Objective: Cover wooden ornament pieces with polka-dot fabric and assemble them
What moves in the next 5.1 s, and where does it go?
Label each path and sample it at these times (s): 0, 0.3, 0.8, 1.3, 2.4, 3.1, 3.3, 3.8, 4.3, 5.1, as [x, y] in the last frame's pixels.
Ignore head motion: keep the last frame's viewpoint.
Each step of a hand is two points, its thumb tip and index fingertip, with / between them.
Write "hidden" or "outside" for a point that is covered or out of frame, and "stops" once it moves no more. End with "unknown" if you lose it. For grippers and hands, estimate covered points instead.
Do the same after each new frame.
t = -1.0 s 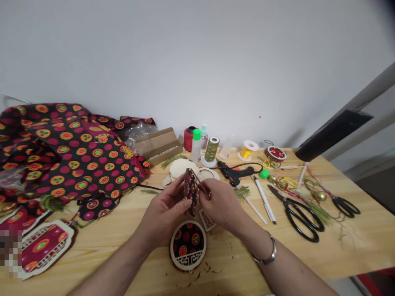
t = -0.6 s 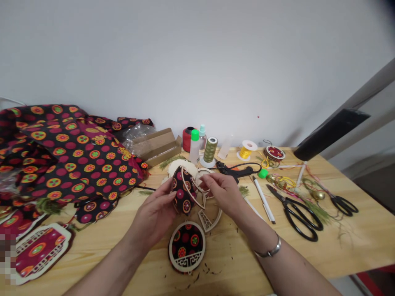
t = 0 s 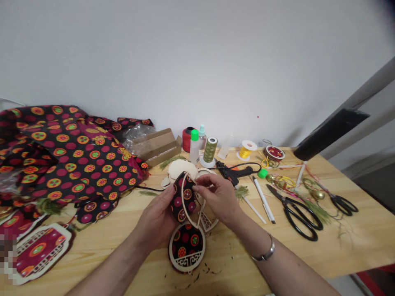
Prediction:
fan-shaped ornament covered in polka-dot fabric: [183, 199] [183, 202] [185, 205] [182, 203] [171, 200] [184, 198] [184, 198] [184, 194] stops
thin fan-shaped wooden outline frame: [193, 202] [194, 204] [196, 208] [192, 203] [181, 194] [195, 196] [196, 196] [192, 193] stops
left hand: [177, 187]/[186, 181] [179, 189]/[188, 184] [182, 193]/[191, 187] [176, 184]/[189, 184] [163, 178]/[186, 180] [178, 193]/[183, 175] [182, 199]/[183, 173] [188, 204]/[180, 169] [190, 208]/[183, 171] [190, 211]/[183, 172]
right hand: [195, 187]/[195, 185] [197, 188]/[195, 186] [197, 187]/[197, 187] [201, 183]/[195, 183] [194, 198]/[188, 197] [194, 198]/[189, 194] [194, 197]/[189, 196] [192, 202]/[185, 195] [196, 206]/[185, 200] [194, 208]/[183, 202]

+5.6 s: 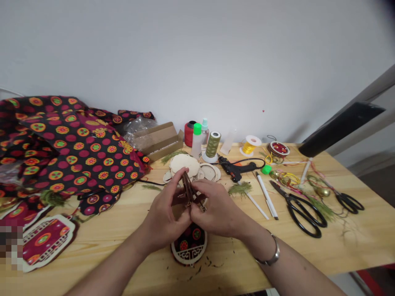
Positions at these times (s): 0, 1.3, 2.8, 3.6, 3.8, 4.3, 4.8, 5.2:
fan-shaped ornament covered in polka-dot fabric: [188, 189] [180, 191] [175, 190] [176, 187] [176, 187] [191, 178] [189, 180] [191, 182]
thin fan-shaped wooden outline frame: [192, 189] [183, 189] [177, 189] [179, 186] [178, 185] [196, 173] [193, 178] [195, 180]
left hand: [193, 206]/[185, 168] [185, 200]/[186, 179] [175, 194]/[182, 179] [175, 189]/[181, 178] [176, 186]/[181, 176] [195, 198]/[181, 163] [195, 195]/[185, 168] [195, 201]/[186, 169]
right hand: [196, 206]/[181, 197] [190, 213]/[177, 192] [185, 206]/[178, 192] [188, 203]/[180, 190] [189, 199]/[180, 188] [199, 183]/[190, 184] [195, 189]/[188, 192] [196, 193]/[190, 193]

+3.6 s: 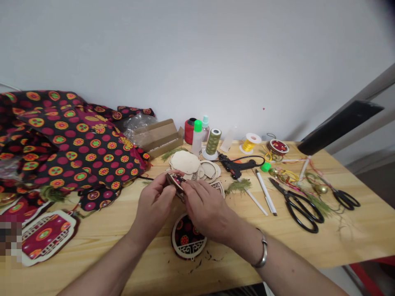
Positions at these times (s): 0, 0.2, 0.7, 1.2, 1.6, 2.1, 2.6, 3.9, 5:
fan-shaped ornament covered in polka-dot fabric: [177, 183] [177, 183] [192, 175] [190, 176] [192, 178] [193, 178] [206, 174] [187, 188] [186, 201]
thin fan-shaped wooden outline frame: [180, 182] [179, 181] [197, 170] [194, 174] [196, 177] [197, 177] hidden [200, 171] [269, 182]
fan-shaped wooden lattice frame: hidden hidden [187, 174] [186, 176] [189, 178] [189, 179] [180, 181] [155, 174] [155, 174]
left hand: [175, 185]/[181, 175] [177, 183]/[182, 172] [196, 194]/[182, 160] [196, 192]/[185, 165] [195, 197]/[186, 166] [196, 198]/[187, 165] [177, 175]/[170, 159] [181, 178]/[184, 165] [181, 178]/[190, 166]
right hand: [188, 199]/[181, 186] [190, 195]/[181, 184] [200, 180]/[191, 180] [195, 185]/[189, 189] [197, 189]/[190, 189] [197, 188]/[191, 190] [208, 171]/[206, 175] [209, 165]/[203, 171] [196, 182]/[193, 183]

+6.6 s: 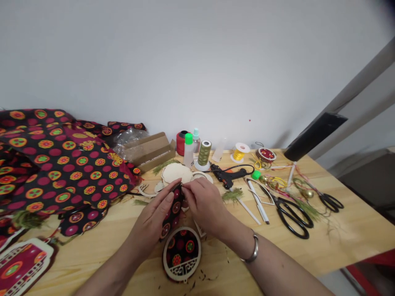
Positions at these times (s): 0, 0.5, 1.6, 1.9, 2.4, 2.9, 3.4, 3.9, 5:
fan-shaped ornament covered in polka-dot fabric: [173, 210] [172, 211] [169, 214] [166, 214] [168, 208] [165, 209] [161, 206] [157, 203] [161, 205]
large black scissors: [288, 211] [288, 211] [288, 211] [288, 211] [288, 211] [288, 211] [287, 211] [318, 189] [194, 205]
left hand: [173, 193]/[179, 180] [167, 190]/[176, 179] [167, 190]/[176, 182] [165, 189]/[176, 183] [165, 192]/[175, 183] [167, 190]/[171, 178] unknown
right hand: [185, 188]/[183, 193] [189, 185]/[183, 191] [183, 208]/[182, 203] [195, 196]/[187, 203] [185, 189]/[182, 188] [195, 191]/[196, 193] [292, 214]/[286, 205] [322, 198]/[321, 191] [194, 211]/[200, 202]

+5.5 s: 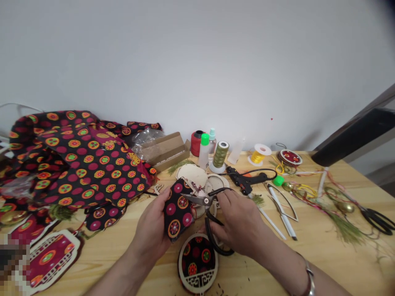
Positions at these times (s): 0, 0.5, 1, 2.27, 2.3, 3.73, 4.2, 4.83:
large black scissors: [213, 211] [213, 212] [213, 212] [215, 210] [215, 210] [216, 212] [215, 210] [223, 210]
right hand: [210, 217]/[216, 206] [208, 217]/[217, 208] [208, 217]/[218, 212] [210, 212]/[219, 205] [210, 213]/[219, 205] [208, 216]/[218, 209] [213, 212]/[218, 210] [211, 204]/[220, 219]

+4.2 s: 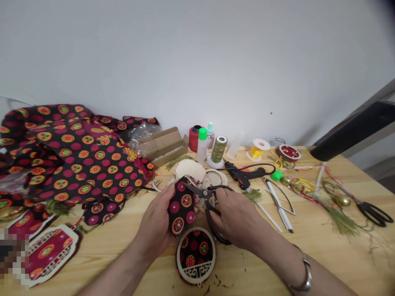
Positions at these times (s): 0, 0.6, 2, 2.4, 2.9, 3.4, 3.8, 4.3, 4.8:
fan-shaped ornament covered in polka-dot fabric: [181, 207] [181, 206] [173, 201] [177, 204] [178, 203] [182, 209] [181, 209] [181, 209] [189, 187]
large black scissors: [212, 204] [220, 204] [291, 235] stops
left hand: [179, 187]/[187, 181] [176, 184]/[185, 178] [167, 182]/[183, 178] [171, 184]/[181, 177] [173, 184]/[181, 178] [178, 189]/[187, 184] [180, 189]/[190, 186] [177, 186]/[189, 186] [168, 180]/[185, 182]
right hand: [211, 206]/[216, 205] [208, 199]/[218, 213] [199, 193]/[197, 191] [195, 195]/[196, 201] [198, 188]/[199, 197] [206, 178]/[196, 173] [209, 174]/[208, 183] [203, 180]/[200, 187] [203, 180]/[206, 175]

